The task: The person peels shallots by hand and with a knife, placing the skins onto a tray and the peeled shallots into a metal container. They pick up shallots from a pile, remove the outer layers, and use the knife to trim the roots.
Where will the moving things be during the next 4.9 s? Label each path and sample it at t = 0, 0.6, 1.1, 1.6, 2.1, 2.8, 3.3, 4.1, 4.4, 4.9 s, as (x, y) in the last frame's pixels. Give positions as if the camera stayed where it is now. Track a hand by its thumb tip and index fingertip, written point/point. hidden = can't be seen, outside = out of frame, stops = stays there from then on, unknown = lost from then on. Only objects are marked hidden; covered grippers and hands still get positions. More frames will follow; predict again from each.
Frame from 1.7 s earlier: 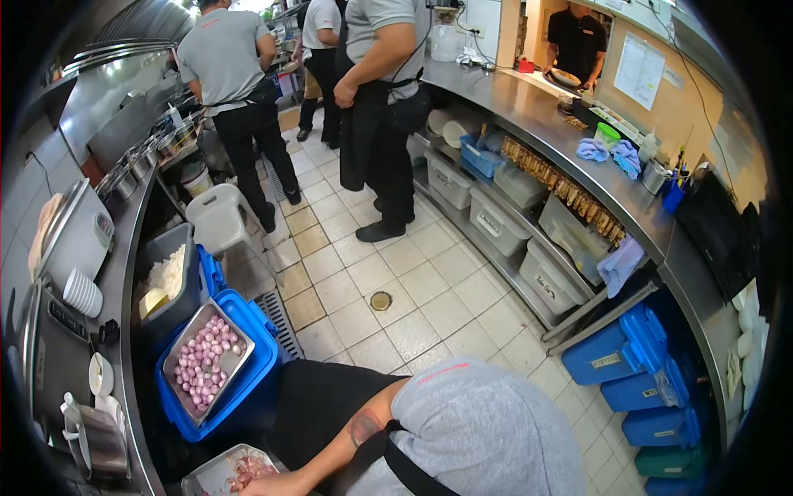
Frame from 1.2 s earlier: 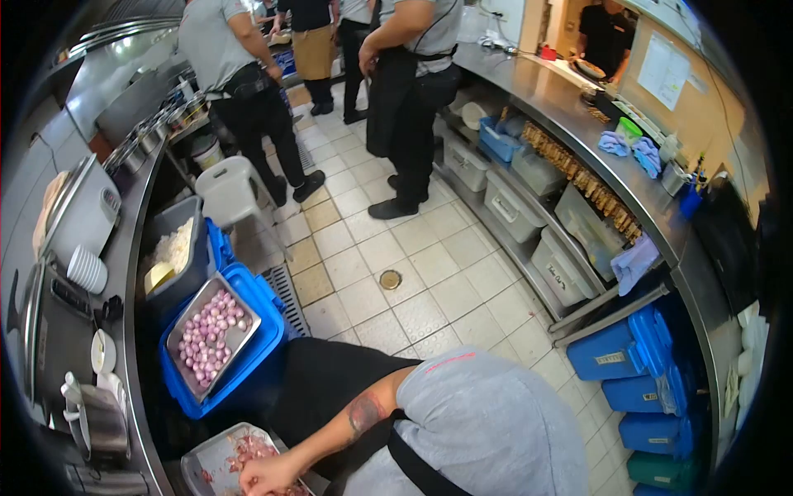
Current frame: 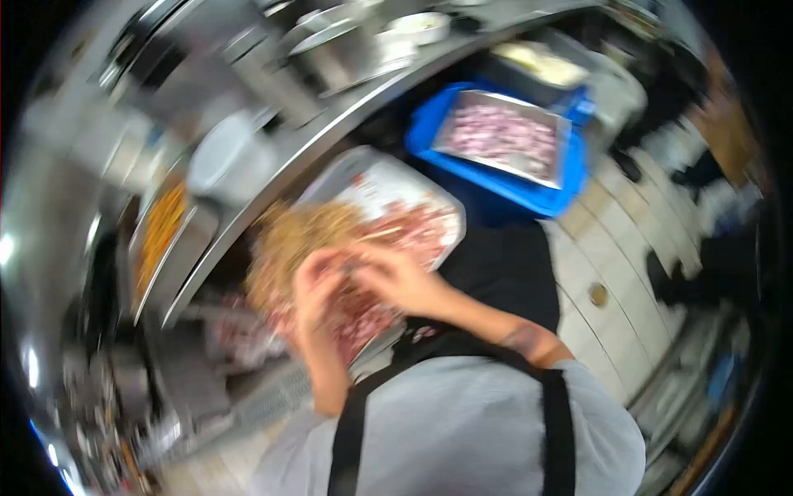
small knife with a green handle: (354, 265) (362, 261) (358, 262) (376, 242) (365, 250) (355, 264) (365, 253) (353, 268) (368, 253) (364, 276)
small pale purple shallot: hidden (331, 265) (333, 265) (339, 260) (345, 256) (343, 259) (355, 261) (347, 263) (352, 270) (357, 274)
left hand: (342, 273)/(336, 251) (349, 266)/(340, 250) (348, 270)/(340, 255) (339, 269)/(332, 246) (342, 263)/(339, 247) (348, 266)/(336, 246) (355, 270)/(350, 251) (352, 272)/(338, 254) (357, 285)/(343, 260) (363, 289)/(347, 257)
right hand: (361, 272)/(347, 245) (386, 277)/(367, 258) (382, 273)/(366, 260) (386, 250)/(376, 240) (378, 259)/(360, 245) (374, 277)/(360, 251) (381, 262)/(370, 246) (377, 278)/(361, 260) (386, 259)/(370, 246) (382, 280)/(363, 262)

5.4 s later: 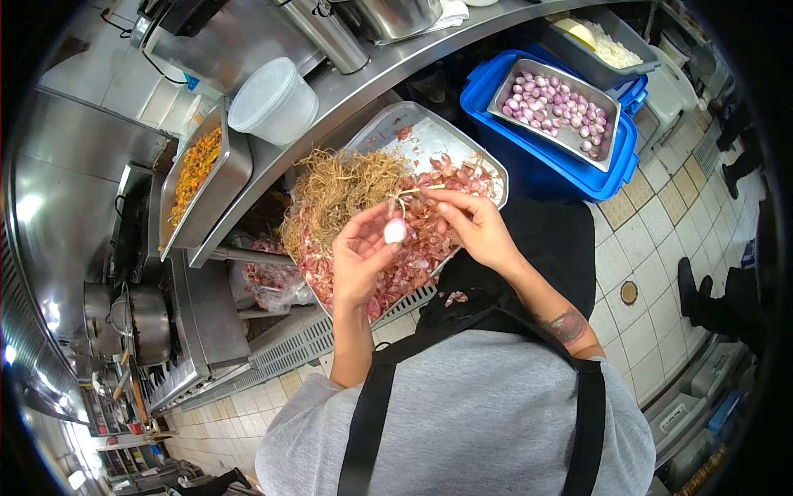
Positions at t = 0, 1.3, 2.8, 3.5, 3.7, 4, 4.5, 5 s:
small knife with a green handle: (428, 200) (434, 190) (402, 235) (416, 217) (443, 186) (426, 202) (408, 222) (435, 182)
left hand: (400, 243)/(384, 206) (410, 255)/(397, 219) (400, 237)/(379, 215) (410, 239)/(392, 213) (410, 242)/(397, 206) (399, 228)/(387, 204) (401, 227)/(387, 213) (408, 230)/(394, 202)
right hand: (439, 212)/(424, 197) (445, 208)/(431, 189) (424, 246)/(406, 213) (434, 230)/(416, 209) (453, 200)/(441, 184) (439, 225)/(427, 197) (427, 238)/(416, 205) (447, 205)/(436, 182)

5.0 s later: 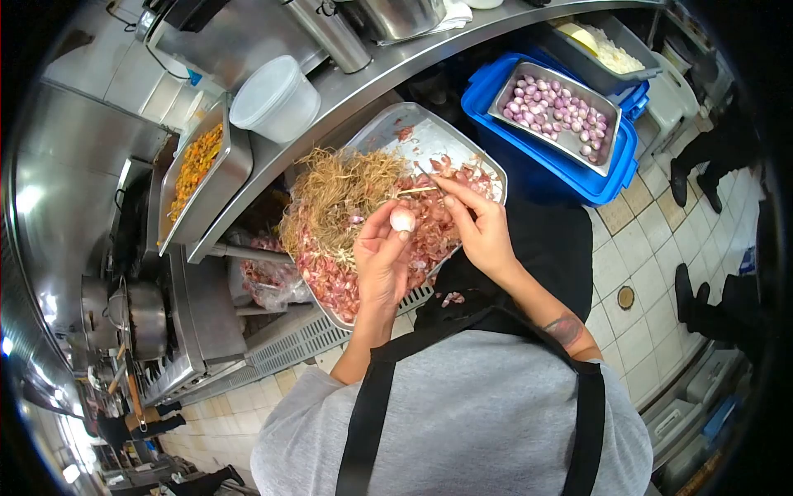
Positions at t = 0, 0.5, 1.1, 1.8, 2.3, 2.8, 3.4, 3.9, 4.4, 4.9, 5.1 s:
small knife with a green handle: (434, 182) (404, 240) (399, 206) (398, 218) (415, 211) (426, 216) (381, 265) (396, 243) (399, 220) (371, 265) (375, 260)
small pale purple shallot: (403, 219) (384, 234) (358, 246) (389, 263) (366, 263) (349, 249) (368, 261) (376, 262) (358, 250) (360, 259) (364, 259)
left hand: (405, 230)/(393, 201) (390, 244)/(379, 219) (363, 253)/(353, 229) (395, 271)/(395, 242) (367, 271)/(360, 238) (359, 262)/(340, 232) (379, 275)/(364, 244) (384, 279)/(367, 241) (365, 261)/(350, 237) (371, 269)/(352, 250) (371, 271)/(355, 249)
right hand: (446, 205)/(434, 182) (416, 239)/(396, 225) (403, 214)/(396, 200) (400, 227)/(392, 228) (412, 223)/(403, 217) (425, 225)/(414, 200) (405, 273)/(381, 251) (414, 250)/(396, 239) (417, 232)/(402, 210) (394, 272)/(371, 251) (396, 267)/(375, 253)

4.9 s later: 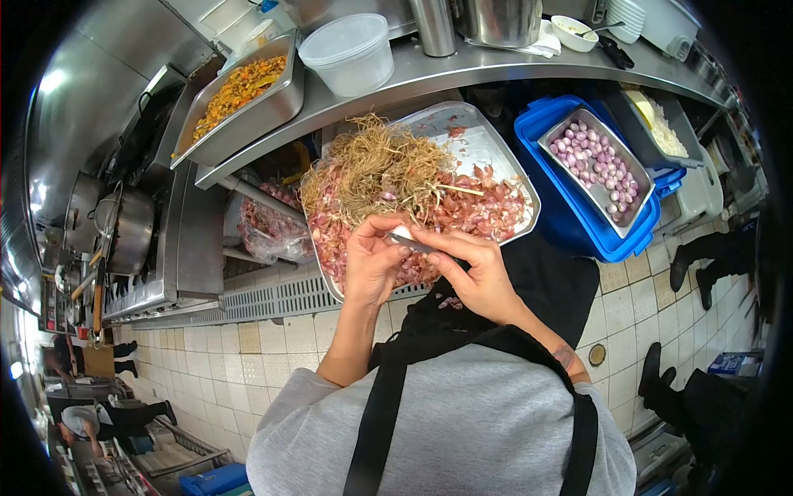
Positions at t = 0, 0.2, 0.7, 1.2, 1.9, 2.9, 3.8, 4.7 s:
small knife with a green handle: (415, 246) (419, 242) (447, 209) (413, 238) (418, 237) (448, 207) (456, 202) (479, 197)
small pale purple shallot: (400, 236) (404, 237) (412, 232) (405, 231) (409, 235) (413, 225) (371, 244) (380, 249)
left hand: (409, 249)/(396, 225) (408, 252)/(398, 225) (415, 251)/(409, 214) (415, 248)/(408, 216) (415, 247)/(410, 217) (416, 240)/(415, 206) (377, 250)/(372, 230) (385, 254)/(378, 232)
right hand: (434, 260)/(420, 231) (437, 255)/(421, 235) (453, 223)/(442, 205) (434, 252)/(422, 227) (436, 250)/(425, 227) (461, 226)/(450, 210) (447, 212)/(443, 207) (463, 220)/(459, 194)

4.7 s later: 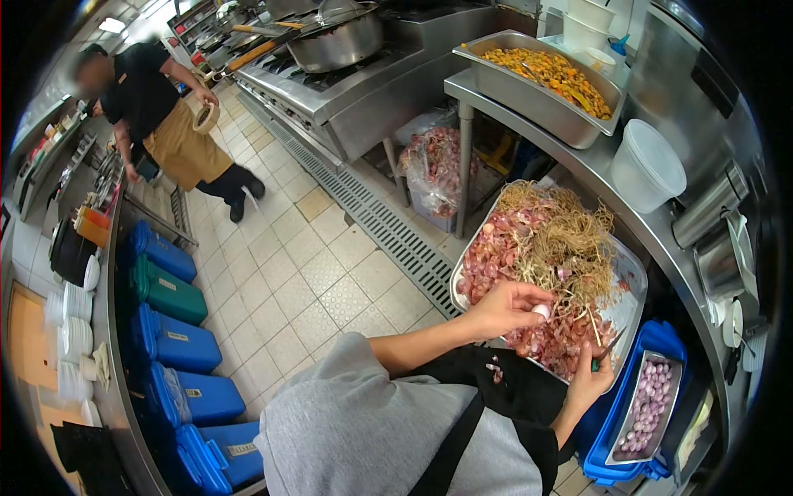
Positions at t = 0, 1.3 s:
small knife with a green handle: (605, 351) (622, 420)
left hand: (542, 319)/(552, 299) (618, 329)/(620, 326)
right hand: (583, 350)/(598, 334) (615, 414)/(623, 410)

